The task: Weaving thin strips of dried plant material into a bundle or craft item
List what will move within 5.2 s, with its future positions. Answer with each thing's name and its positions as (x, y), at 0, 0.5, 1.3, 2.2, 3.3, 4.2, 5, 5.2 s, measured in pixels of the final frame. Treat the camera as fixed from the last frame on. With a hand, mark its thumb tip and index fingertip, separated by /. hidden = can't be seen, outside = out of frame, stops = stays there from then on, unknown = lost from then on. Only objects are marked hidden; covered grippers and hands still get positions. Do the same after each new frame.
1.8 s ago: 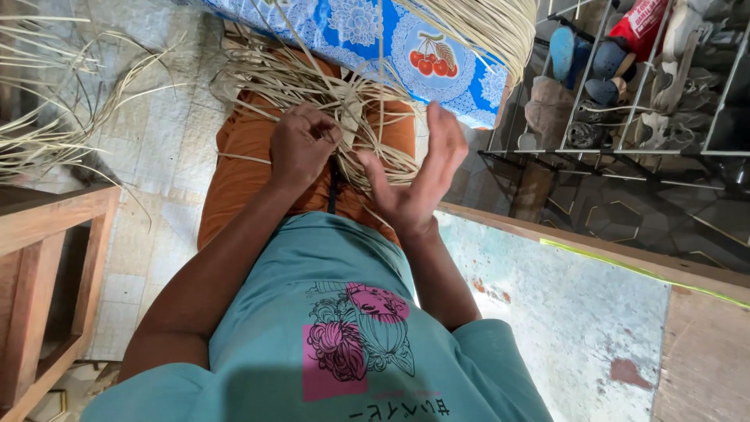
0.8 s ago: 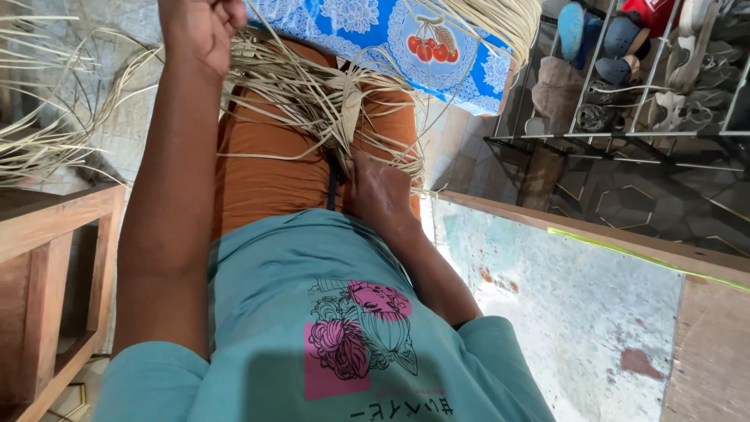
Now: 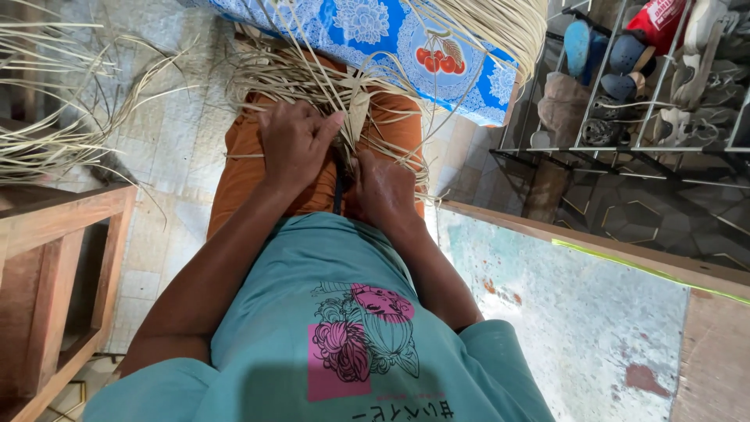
woven straw piece with loose strips: (355, 111) (356, 112) (348, 112) (359, 109) (348, 116) (334, 119) (344, 116) (344, 116)
left hand: (340, 116)/(325, 135) (350, 116)/(328, 138) (352, 118)/(342, 116) (350, 108)/(347, 130) (319, 112)/(310, 116) (326, 131)/(326, 132) stops
right hand: (351, 161)/(364, 169) (350, 162)/(362, 168) (352, 118)/(344, 104) (260, 153)/(288, 144) (359, 118)/(366, 128) (336, 127)/(339, 125) (334, 151)/(342, 153) (336, 152)/(342, 154)

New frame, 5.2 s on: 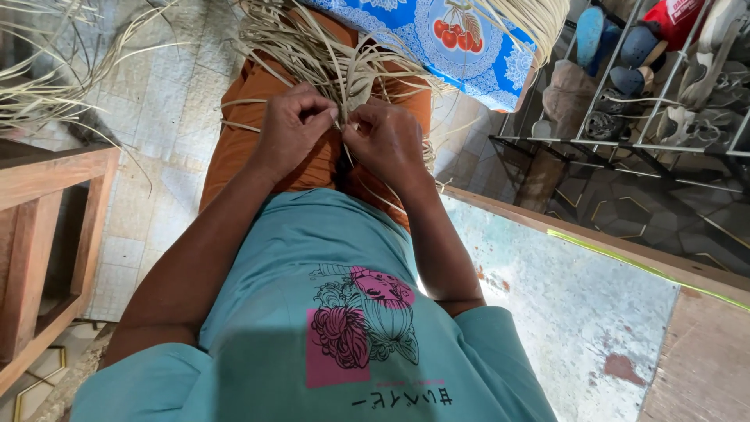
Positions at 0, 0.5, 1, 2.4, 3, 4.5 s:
left hand: (334, 111)/(337, 110) (335, 107)/(338, 106) (339, 108)/(342, 109) (341, 108)/(341, 112) (340, 104)/(342, 104) (349, 95)/(349, 89)
right hand: (345, 127)/(351, 131) (357, 126)/(360, 129) (344, 105)/(347, 112) (340, 130)/(347, 131) (358, 125)/(367, 133) (332, 94)/(346, 95)

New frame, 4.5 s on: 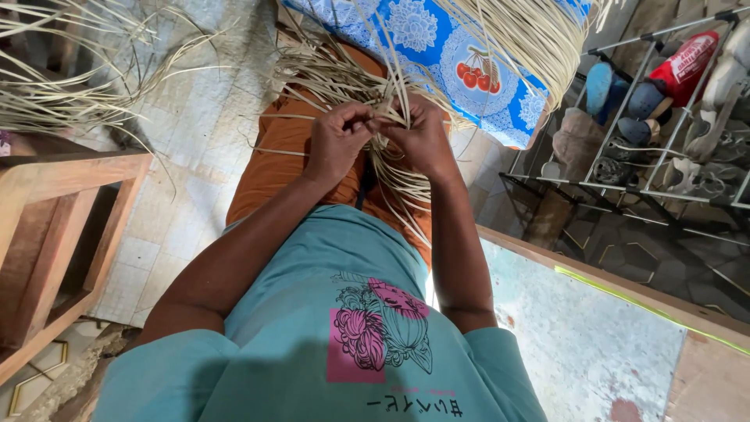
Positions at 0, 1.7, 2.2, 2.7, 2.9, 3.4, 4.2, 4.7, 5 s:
left hand: (378, 120)/(379, 114) (397, 114)/(393, 104) unknown
right hand: (365, 117)/(377, 119) (390, 147)/(402, 125) (401, 175)/(403, 179) (395, 176)/(402, 180) (397, 165)/(400, 175) (401, 193)/(415, 206) (392, 128)/(398, 119) (402, 124)/(387, 101) (409, 111)/(392, 100)

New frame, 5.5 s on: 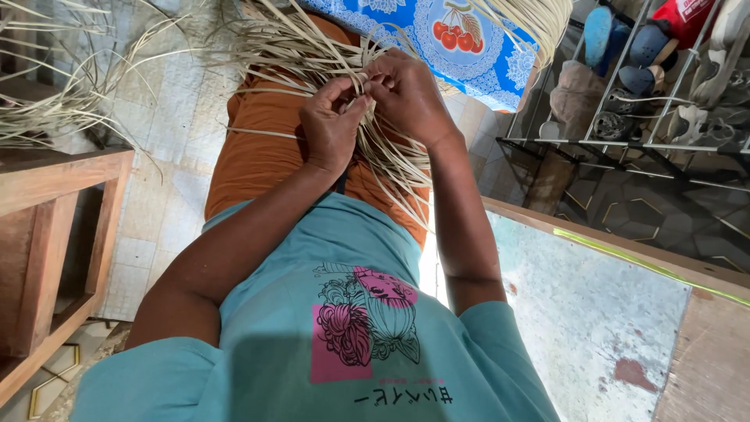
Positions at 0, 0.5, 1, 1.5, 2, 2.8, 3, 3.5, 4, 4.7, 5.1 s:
woven straw piece with loose strips: (364, 87) (354, 88) (364, 88) (355, 84) (363, 86) (359, 91) (357, 88) (354, 91) (349, 91) (355, 86) (358, 88)
left hand: (369, 94)/(363, 83) (352, 90)/(358, 100) (271, 155)/(292, 136) (369, 82)/(366, 118) (354, 113)/(333, 142) (343, 85)/(338, 93) (339, 88)/(335, 94) (334, 100)/(335, 106) stops
right hand: (367, 83)/(358, 83) (343, 85)/(348, 87) (263, 152)/(267, 143) (183, 296)/(179, 300) (378, 91)/(386, 117) (343, 118)/(364, 141) (345, 103)/(353, 130) (353, 103)/(361, 117) (330, 91)/(332, 92) (342, 123)/(348, 124) (354, 129)/(362, 127)

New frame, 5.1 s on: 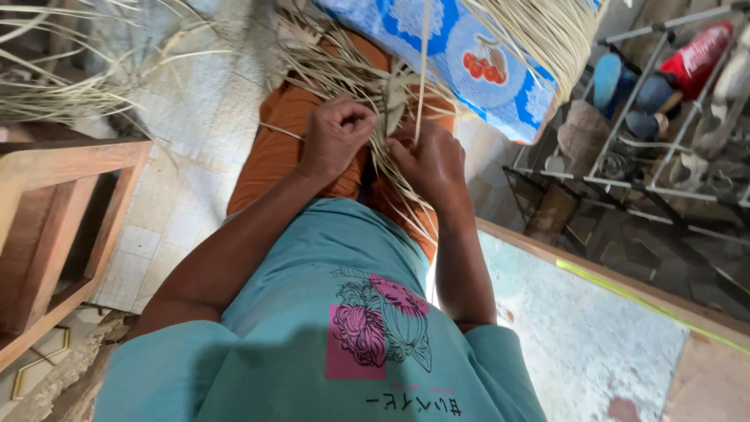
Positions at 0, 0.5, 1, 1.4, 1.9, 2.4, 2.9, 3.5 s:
right hand: (383, 144)/(390, 143) (385, 141)/(389, 145) (386, 139)/(387, 150) (389, 138)/(392, 141) (423, 140)/(419, 145) (399, 157)/(395, 154) (393, 140)/(395, 143) (384, 92)/(384, 95)

